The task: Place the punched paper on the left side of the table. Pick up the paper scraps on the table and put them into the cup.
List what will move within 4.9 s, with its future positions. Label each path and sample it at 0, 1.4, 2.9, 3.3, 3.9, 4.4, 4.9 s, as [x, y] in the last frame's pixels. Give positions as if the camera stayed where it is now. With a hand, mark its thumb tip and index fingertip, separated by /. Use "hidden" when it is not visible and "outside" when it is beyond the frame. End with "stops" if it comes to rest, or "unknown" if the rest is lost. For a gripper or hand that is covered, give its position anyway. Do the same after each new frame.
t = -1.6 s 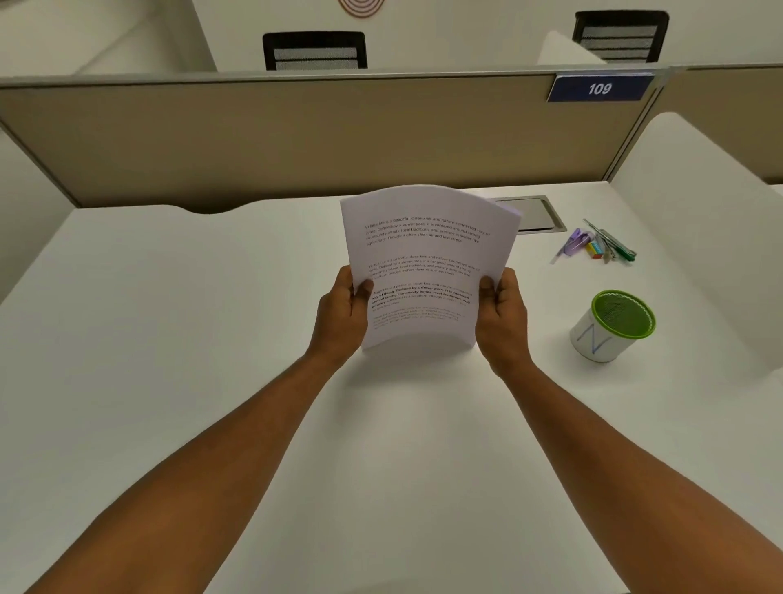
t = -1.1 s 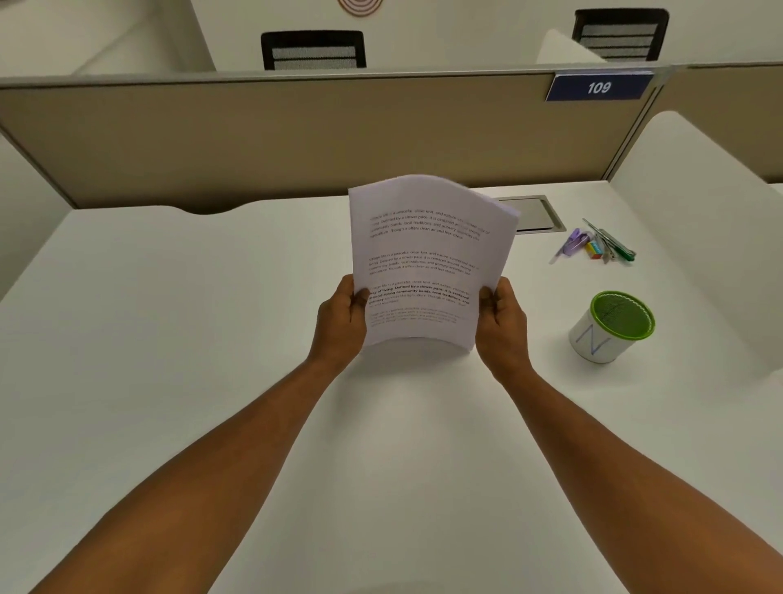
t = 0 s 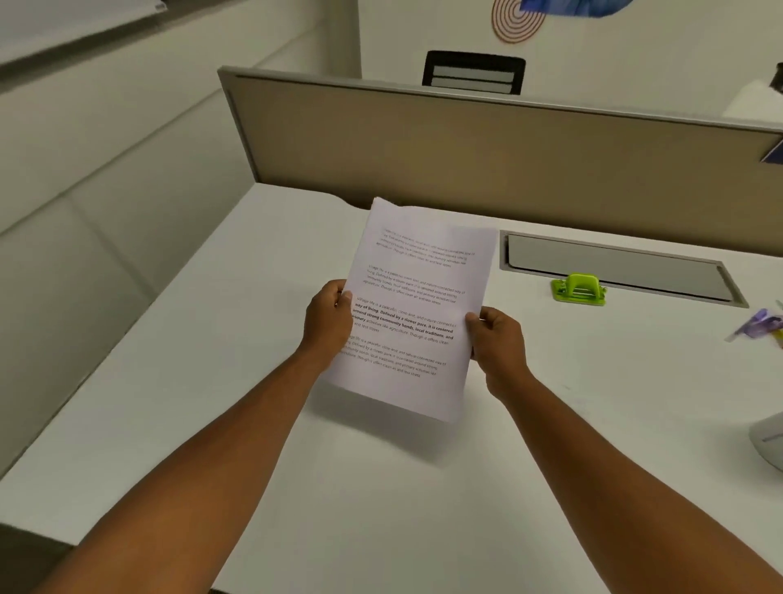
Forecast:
stack of printed paper: [410, 312] [231, 326] [223, 312] stops
left hand: [346, 290]/[352, 283] [165, 303]/[166, 300] [188, 290]/[192, 284] [285, 284]/[297, 278] [502, 334]/[515, 314] [561, 398]/[562, 366] [539, 377]/[536, 350]
right hand: [472, 315]/[461, 317] [266, 311]/[264, 310] [280, 297]/[276, 292] [346, 293]/[342, 287] [542, 328]/[538, 320] [587, 406]/[590, 388] [574, 385]/[569, 382]

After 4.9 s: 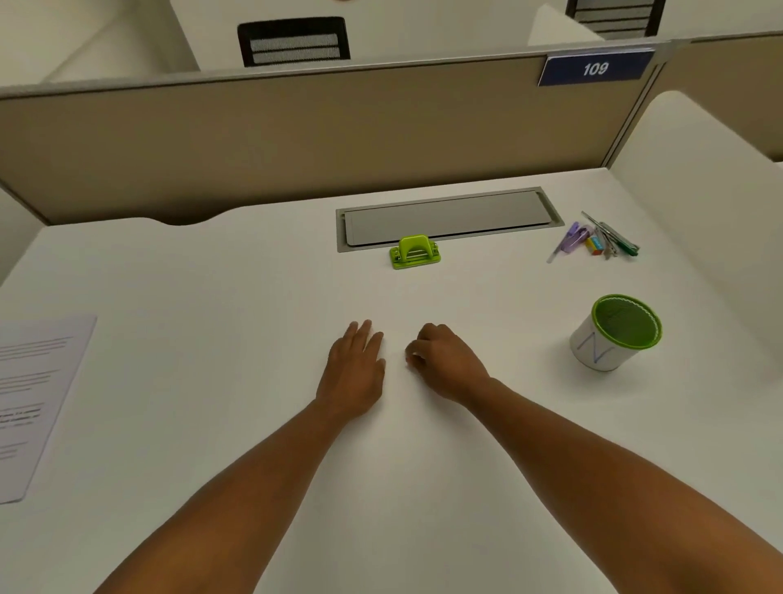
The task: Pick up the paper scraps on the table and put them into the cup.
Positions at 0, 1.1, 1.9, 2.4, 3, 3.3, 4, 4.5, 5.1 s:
left hand: [379, 357]/[376, 329] [383, 366]/[363, 334] stops
right hand: [410, 355]/[410, 351] [406, 373]/[412, 363] [444, 373]/[431, 367] [427, 373]/[426, 377] [492, 314]/[491, 316] [609, 280]/[611, 286] [629, 299]/[620, 295] [460, 390]/[493, 368] [408, 374]/[418, 349]

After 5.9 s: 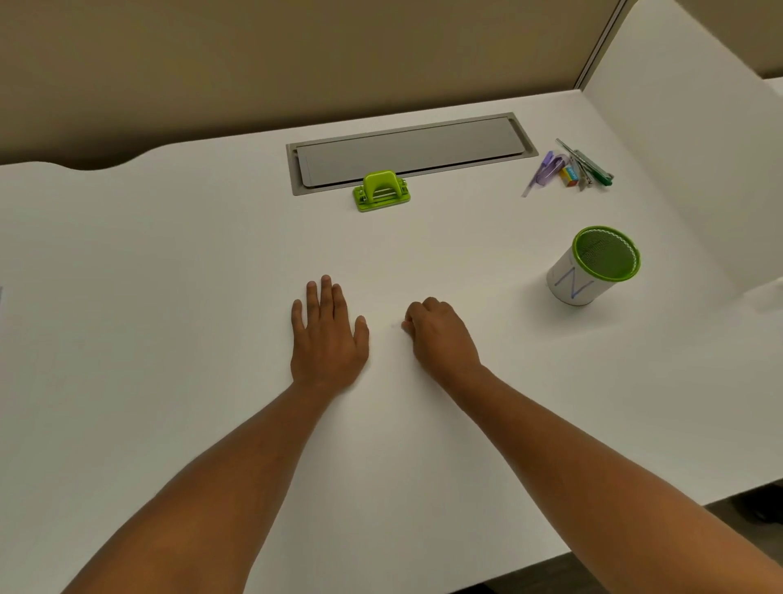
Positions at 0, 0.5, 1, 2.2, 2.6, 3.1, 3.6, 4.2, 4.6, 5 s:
tiny paper scraps: hidden [441, 311] [588, 223] [401, 325] [416, 328] [434, 331] [425, 328] [437, 327] stops
right hand: [411, 319]/[418, 325] [441, 301]/[437, 302] [584, 219]/[587, 224] [448, 341]/[434, 338] [395, 335]/[398, 319] [435, 346]/[437, 322] [430, 322]/[438, 329] [491, 274]/[493, 282] [614, 224]/[613, 232] [616, 228]/[611, 230]

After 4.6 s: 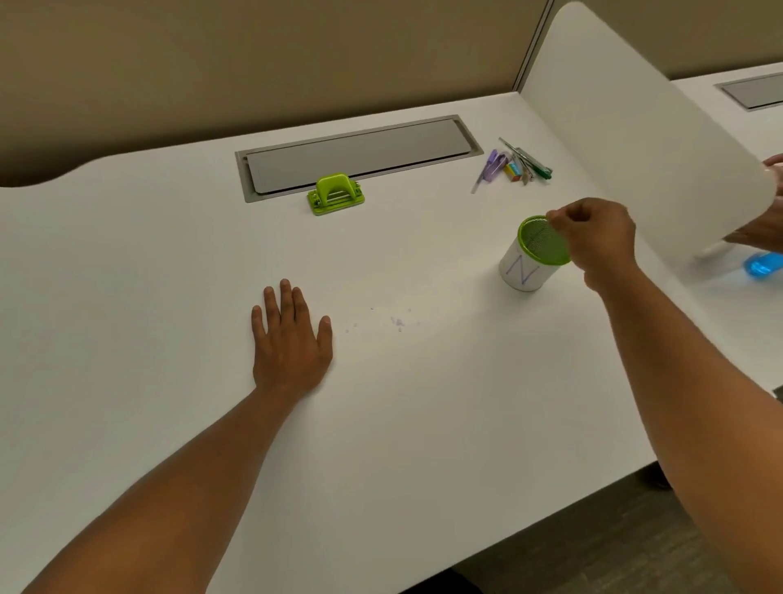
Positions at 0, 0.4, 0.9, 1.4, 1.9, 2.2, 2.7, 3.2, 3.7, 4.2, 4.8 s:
right hand: [550, 212]/[551, 219] [553, 215]/[549, 218] [372, 311]/[374, 295] [396, 326]/[395, 303] [406, 336]/[407, 307] [400, 338]/[410, 310] [390, 324]/[400, 321] [420, 321]/[410, 322] [480, 237]/[484, 244] [557, 225]/[552, 217] [557, 215]/[556, 217]

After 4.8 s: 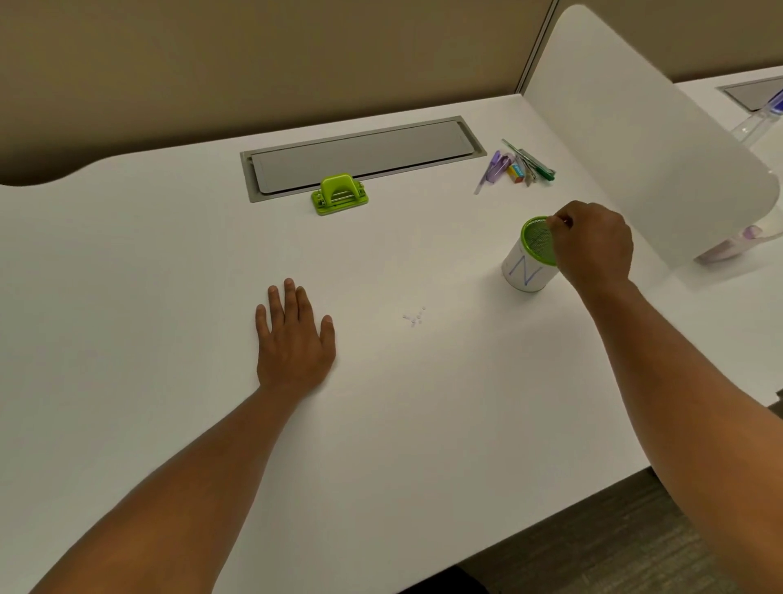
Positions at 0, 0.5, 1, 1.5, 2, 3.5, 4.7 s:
right hand: [560, 216]/[559, 218] [444, 311]/[432, 300] [414, 322]/[411, 309] [423, 323]/[425, 317] [433, 323]/[429, 330] [430, 290]/[428, 293] [449, 346]/[431, 321]

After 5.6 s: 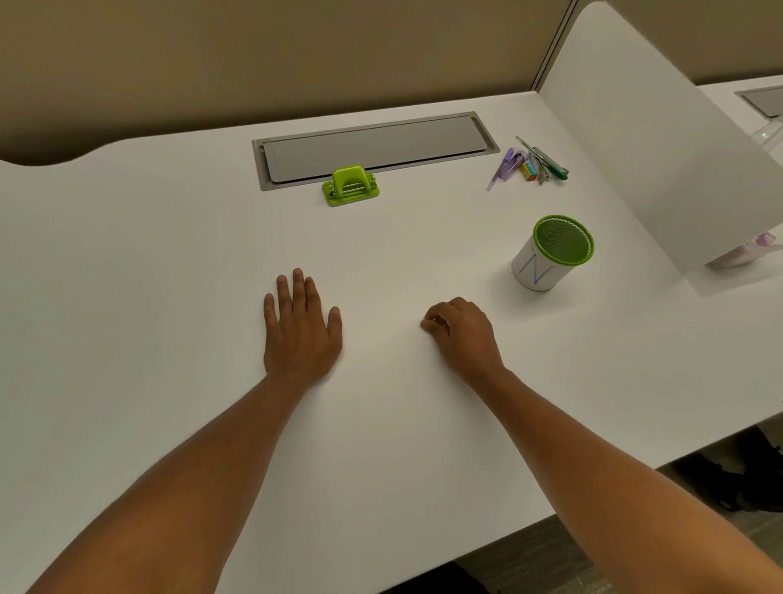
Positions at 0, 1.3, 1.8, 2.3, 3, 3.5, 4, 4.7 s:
tiny paper scraps: hidden [432, 315] [432, 315] [432, 321] [473, 261] [567, 233] hidden hidden
right hand: [429, 322]/[431, 322] [583, 220]/[575, 220] [446, 320]/[441, 304] [435, 324]/[432, 318] [472, 260]/[473, 269] [572, 228]/[569, 227] [536, 236]/[531, 236] [445, 306]/[442, 310]

